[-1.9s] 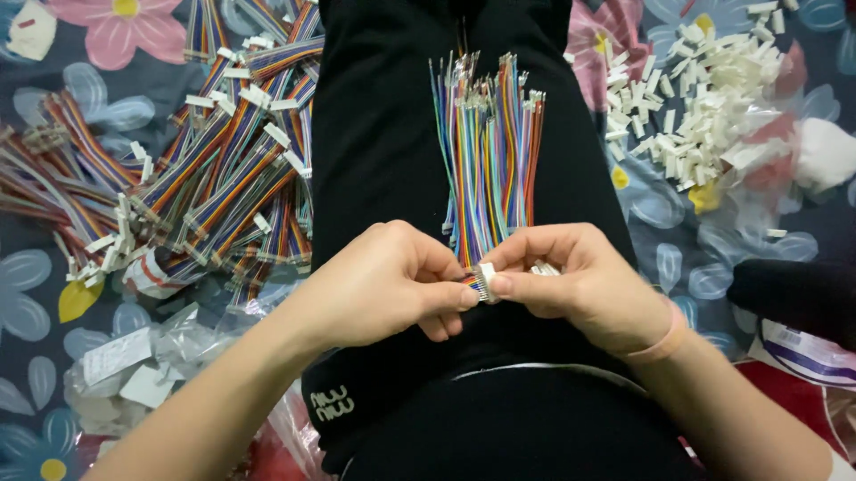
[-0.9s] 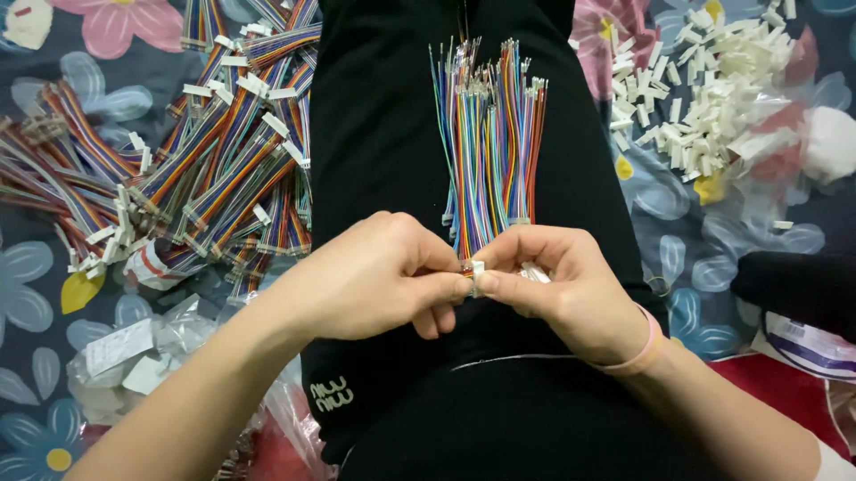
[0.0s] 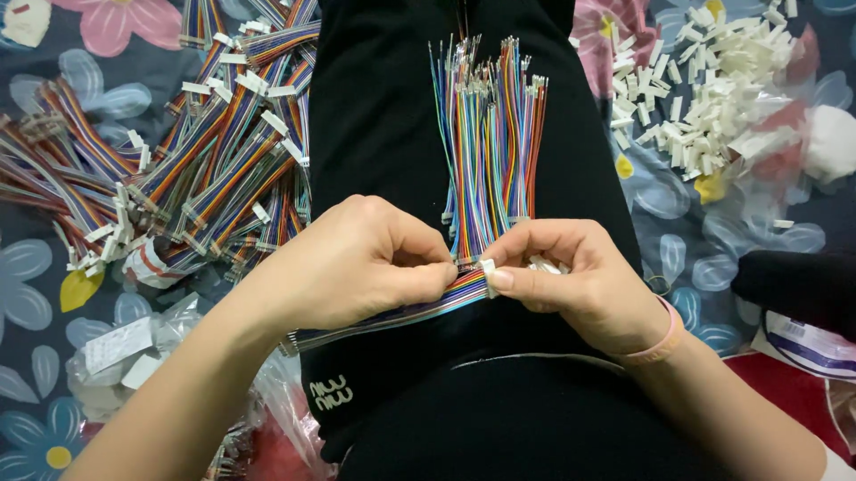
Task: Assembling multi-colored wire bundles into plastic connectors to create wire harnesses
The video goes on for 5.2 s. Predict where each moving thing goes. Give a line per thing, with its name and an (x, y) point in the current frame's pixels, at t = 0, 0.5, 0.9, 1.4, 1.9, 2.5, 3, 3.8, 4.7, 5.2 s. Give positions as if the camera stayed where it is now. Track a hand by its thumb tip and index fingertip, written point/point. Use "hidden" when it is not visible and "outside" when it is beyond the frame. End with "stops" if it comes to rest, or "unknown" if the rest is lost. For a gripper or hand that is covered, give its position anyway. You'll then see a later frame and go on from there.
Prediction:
rainbow wire bundle: (395, 315) (396, 316) (465, 276) (457, 267) (456, 269) (308, 150) (249, 174) stops
white plastic connector: (488, 275) (487, 278) (484, 271) (483, 261) (474, 264) (333, 156) (299, 122) stops
rainbow wire bundle: hidden hidden hidden hidden hidden hidden (480, 178) (449, 154) (430, 243) (444, 296)
handful of white plastic connectors: (544, 266) (543, 269) (536, 269) (536, 264) (526, 266) hidden hidden (546, 256) hidden hidden
left hand: (453, 277)/(413, 305) (453, 275)/(411, 302) (463, 274)/(430, 309) (463, 277)/(427, 292) (463, 269)/(443, 292) (315, 175)/(327, 168) (476, 247)/(453, 247) (497, 221)/(517, 209) (452, 173)/(476, 191) (507, 253)/(507, 272)
right hand: (491, 278)/(485, 274) (490, 280)/(482, 275) (481, 276)/(482, 272) (486, 263)/(484, 256) (477, 267)/(472, 265) (529, 213)/(526, 241) (490, 256)/(479, 253) (484, 251)/(497, 279) (483, 256)/(459, 256) (519, 196)/(486, 233)

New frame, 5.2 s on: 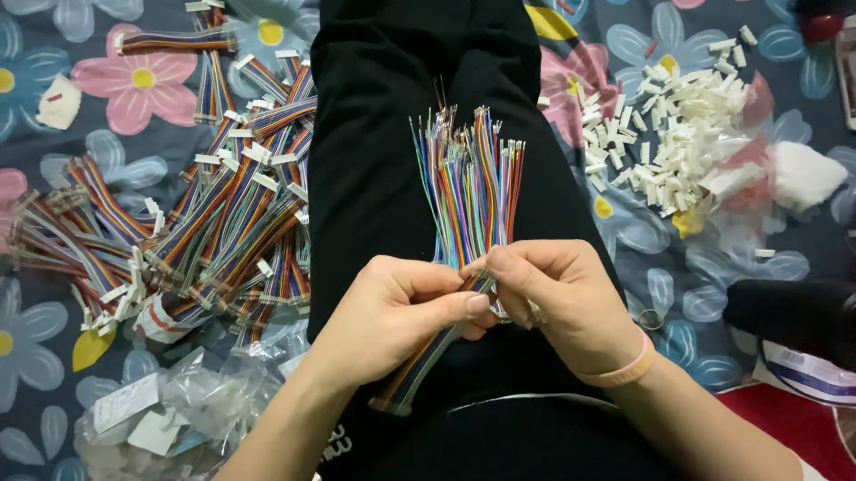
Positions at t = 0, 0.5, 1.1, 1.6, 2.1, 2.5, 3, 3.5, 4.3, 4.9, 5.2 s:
rainbow wire bundle: (431, 347) (424, 357) (422, 358) (420, 358) (387, 352) (391, 369) (383, 362) (378, 356) (378, 360) (441, 321) (439, 327)
white plastic connector: hidden hidden hidden hidden (467, 281) (450, 308) (461, 308) (457, 321) (447, 319) (444, 318) (440, 322)
handful of white plastic connectors: hidden hidden hidden hidden (507, 305) (511, 307) (527, 327) (524, 334) (517, 303) (513, 308) (509, 313)
left hand: (486, 304)/(488, 321) (481, 307)/(485, 321) (475, 307)/(483, 316) (471, 297)/(487, 311) (445, 311)/(462, 318) (453, 340)/(469, 350) (452, 342)/(449, 363) (447, 337)/(444, 356) (449, 336)/(435, 359) (453, 332)/(451, 355) (441, 335)/(416, 370)
right hand: (494, 251)/(469, 284) (482, 255)/(505, 303) (486, 254)/(518, 314) (472, 262)/(450, 278) (467, 286)/(446, 263) (466, 319)/(443, 305) (480, 307)/(466, 305) (483, 317)/(459, 310) (465, 316)/(454, 312) (461, 319)/(456, 315) (456, 322)/(456, 321)

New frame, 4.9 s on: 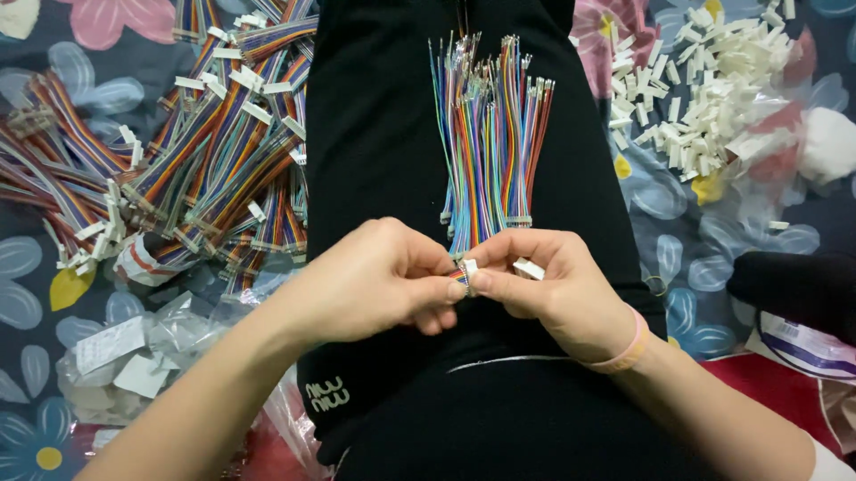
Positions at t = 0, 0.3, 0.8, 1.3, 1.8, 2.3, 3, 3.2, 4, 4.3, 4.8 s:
rainbow wire bundle: (455, 278) (453, 285) (442, 272) (444, 255) (204, 183) stops
white plastic connector: (469, 274) (467, 279) (473, 264) (470, 249) (246, 132) stops
rainbow wire bundle: hidden hidden hidden hidden (486, 195) (468, 174) (434, 259) (441, 202) (428, 191) (448, 179) (428, 209)
handful of white plastic connectors: (528, 269) (525, 274) (524, 261) (529, 249) hidden hidden (521, 309) (525, 303) (540, 280) (540, 278) (527, 296)
left hand: (465, 290)/(461, 314) (452, 293)/(424, 328) (448, 282)/(420, 311) (463, 262)/(439, 296) (495, 295)/(455, 281) (511, 289)/(531, 254) (422, 160)/(438, 158) (442, 163)/(436, 160) (469, 200)/(482, 191) (489, 226)/(509, 223) (406, 129)/(430, 118)
right hand: (472, 277)/(466, 273) (467, 280)/(467, 279) (471, 265)/(469, 262) (474, 253)/(464, 244) (515, 256)/(519, 277) (508, 276)/(507, 309) (472, 332)/(482, 344) (493, 280)/(493, 302) (487, 280)/(481, 293) (488, 280)/(483, 294) (474, 301)/(467, 313)

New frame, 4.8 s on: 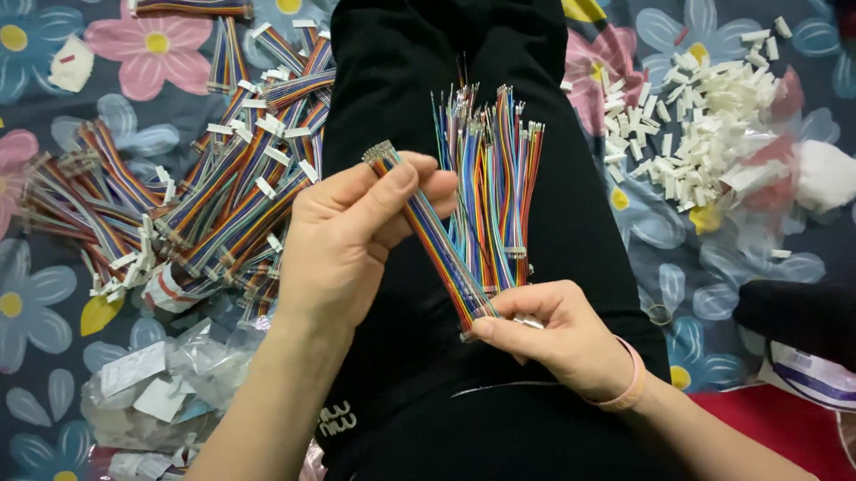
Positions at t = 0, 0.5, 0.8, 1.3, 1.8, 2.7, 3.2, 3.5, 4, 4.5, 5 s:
rainbow wire bundle: (432, 240) (441, 333) (441, 339) (443, 332) (444, 332) (439, 341) (498, 258) (490, 252) (482, 249) (464, 249) (482, 306)
white plastic connector: hidden hidden hidden hidden hidden hidden hidden hidden hidden (497, 258) (473, 289)
handful of white plastic connectors: (527, 322) hidden hidden hidden hidden hidden hidden hidden hidden (521, 288) (524, 315)
left hand: (411, 172)/(432, 161) (504, 281)/(489, 318) (500, 290)/(495, 317) (502, 284)/(490, 313) (501, 284)/(495, 309) (499, 288)/(503, 311) (508, 277)/(478, 304) (493, 263)/(501, 280) (485, 263)/(495, 278) (466, 262)/(482, 266) (482, 320)/(493, 328)
right hand: (476, 327)/(470, 338) (504, 243)/(482, 260) (507, 242)/(486, 271) (505, 240)/(488, 261) (511, 244)/(486, 259) (490, 259)/(471, 265) (509, 243)/(495, 240) (515, 237)/(477, 244) (510, 237)/(472, 238) (500, 259)/(478, 223) (485, 296)/(457, 253)

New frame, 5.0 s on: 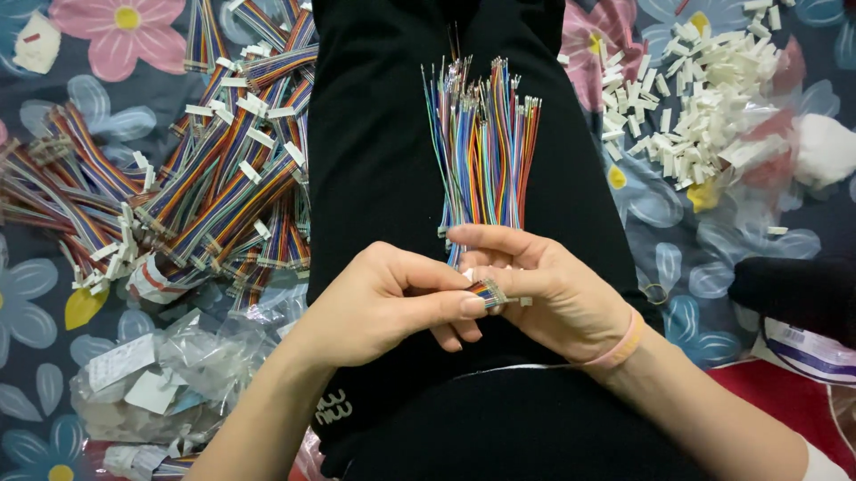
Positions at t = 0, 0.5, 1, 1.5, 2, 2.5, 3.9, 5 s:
rainbow wire bundle: (479, 293) (468, 290) (393, 324) (391, 324) (393, 324) (457, 295) (397, 325) (455, 266)
handful of white plastic connectors: (522, 301) (534, 301) (535, 302) (534, 301) (536, 307) (530, 278) (523, 288) (520, 270)
left hand: (480, 307)/(491, 314) (467, 308)/(472, 326) (470, 304)/(467, 322) (467, 305)/(466, 321) (466, 306)/(458, 327) (465, 310)/(458, 328) (455, 300)/(454, 324) (465, 274)/(448, 303)
right hand: (482, 282)/(452, 238) (487, 284)/(465, 271) (493, 285)/(475, 274) (495, 285)/(476, 277) (491, 289)/(471, 276) (488, 290)/(473, 274) (472, 295)/(466, 286) (475, 268)/(468, 259)

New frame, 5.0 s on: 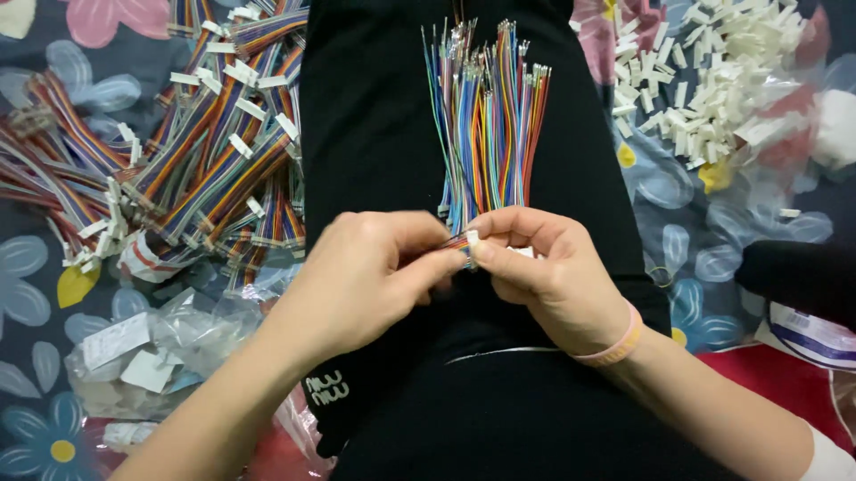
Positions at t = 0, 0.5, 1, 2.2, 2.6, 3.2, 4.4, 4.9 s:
rainbow wire bundle: (455, 246) (448, 269) (460, 262) (456, 265) (452, 266) (214, 155) stops
white plastic connector: (472, 244) (480, 249) (480, 249) (476, 252) (473, 250) (264, 101) stops
rainbow wire bundle: hidden hidden hidden hidden hidden (485, 180) (497, 134) (431, 176)
left hand: (465, 255)/(447, 285) (441, 253)/(438, 268) (450, 251)/(437, 263) (447, 253)/(431, 263) (457, 247)/(455, 253) (487, 273)/(455, 277) (503, 254)/(528, 219) (465, 199)/(478, 200)
right hand: (476, 249)/(468, 239) (482, 250)/(478, 244) (482, 251)/(476, 243) (478, 251)/(474, 246) (476, 254)/(470, 246) (507, 260)/(521, 276) (492, 257)/(513, 305) (475, 280)/(468, 301)

